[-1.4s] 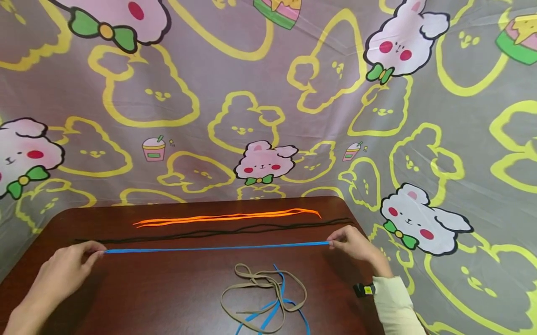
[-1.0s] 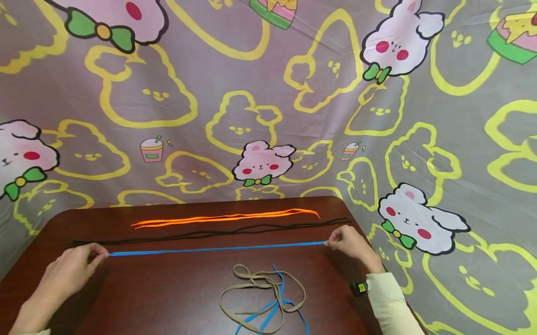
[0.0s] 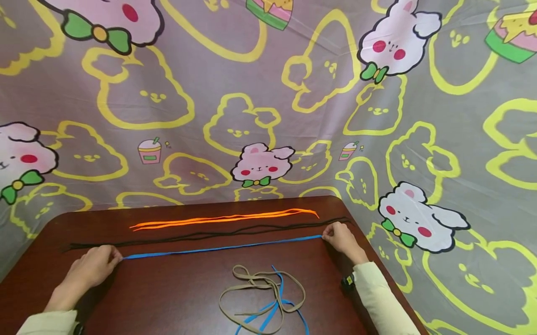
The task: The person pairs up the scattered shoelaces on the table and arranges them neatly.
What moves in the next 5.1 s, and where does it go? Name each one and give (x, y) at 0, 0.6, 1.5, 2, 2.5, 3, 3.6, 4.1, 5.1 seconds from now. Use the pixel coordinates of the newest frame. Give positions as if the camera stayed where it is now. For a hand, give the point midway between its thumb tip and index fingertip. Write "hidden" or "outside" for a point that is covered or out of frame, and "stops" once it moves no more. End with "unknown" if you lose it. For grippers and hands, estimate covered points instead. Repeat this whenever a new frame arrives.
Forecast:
tan shoelace: (267, 281) (267, 281) (267, 281) (267, 281) (267, 281) (267, 281) (267, 281) (267, 281) (259, 293)
left hand: (118, 260) (124, 256) (125, 257) (128, 257) (143, 256) (193, 262) (225, 256) (230, 252) (247, 267)
right hand: (324, 238) (323, 234) (323, 234) (324, 234) (313, 236) (283, 284) (276, 304) (269, 295) (268, 294)

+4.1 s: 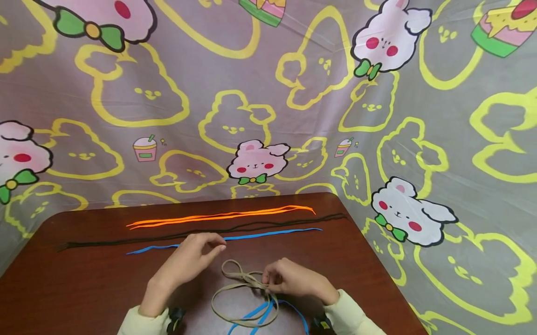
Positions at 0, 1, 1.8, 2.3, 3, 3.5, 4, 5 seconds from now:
blue shoelace: (265, 307) (260, 308) (250, 293) (240, 288) (222, 276) (207, 256) (225, 237) (224, 221)
tan shoelace: (253, 281) (254, 287) (262, 289) (254, 285) stops
left hand: (226, 248) (243, 262) (254, 273) (245, 265) (229, 263) (210, 256) (185, 245) (152, 232)
right hand: (266, 290) (264, 289) (254, 252) (265, 240) (285, 231) (299, 226) (310, 221) (325, 213)

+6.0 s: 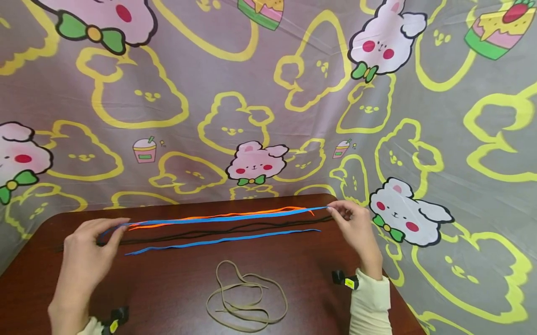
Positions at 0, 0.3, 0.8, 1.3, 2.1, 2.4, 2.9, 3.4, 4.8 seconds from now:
blue shoelace: (227, 218) (225, 218) (224, 223) (221, 235) (224, 244) stops
tan shoelace: (253, 286) (253, 286) (253, 286) (253, 286) (253, 286) (253, 286) (253, 286) (253, 286) (240, 283)
left hand: (124, 224) (117, 224) (120, 229) (122, 243) (130, 256) (129, 256) (132, 256) (147, 248) (212, 274)
right hand: (328, 210) (327, 210) (324, 215) (319, 225) (317, 234) (319, 233) (318, 231) (304, 222) (237, 271)

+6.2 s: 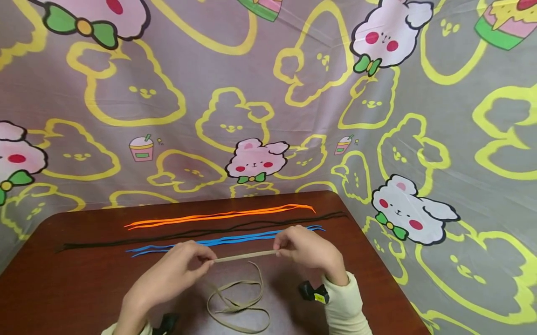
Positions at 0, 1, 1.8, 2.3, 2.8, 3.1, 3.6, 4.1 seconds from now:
tan shoelace: (231, 259) (214, 255) (213, 241) (221, 233) (217, 238) (215, 242) stops
left hand: (217, 265) (198, 264) (166, 249) (139, 247) (107, 249) (103, 252) (94, 256) (96, 259)
right hand: (276, 256) (309, 239) (316, 228) (317, 224) (322, 229) (323, 230) (328, 228) (331, 231)

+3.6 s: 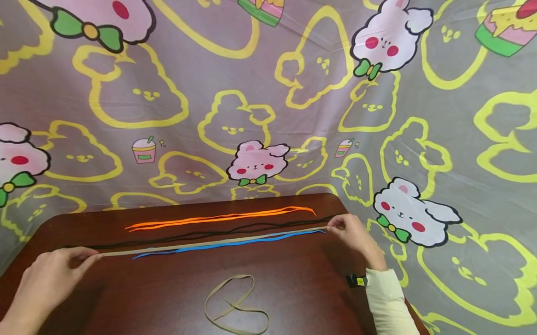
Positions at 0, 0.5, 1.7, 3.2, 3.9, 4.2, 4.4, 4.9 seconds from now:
tan shoelace: (214, 244) (215, 246) (222, 258) (228, 257) stops
left hand: (95, 257) (97, 260) (112, 276) (162, 274) (217, 289) stops
right hand: (329, 230) (331, 233) (328, 241) (310, 231) (248, 265) (243, 286) stops

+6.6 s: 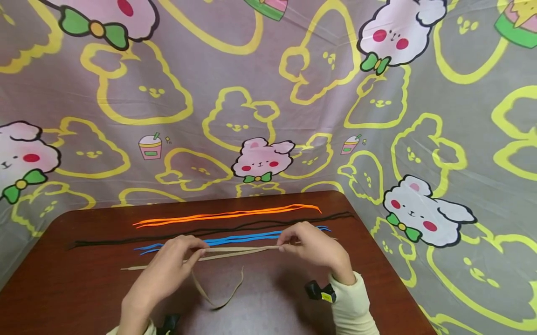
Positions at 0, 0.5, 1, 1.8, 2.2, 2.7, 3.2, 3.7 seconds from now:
tan shoelace: (207, 249) (208, 241) (210, 236) (213, 232) (216, 229) (219, 227) (220, 231) (224, 239)
left hand: (207, 252) (200, 242) (190, 235) (177, 231) (171, 230) (162, 228) (147, 234) (133, 248)
right hand: (278, 251) (288, 245) (297, 242) (308, 236) (313, 229) (319, 227) (322, 227) (329, 231)

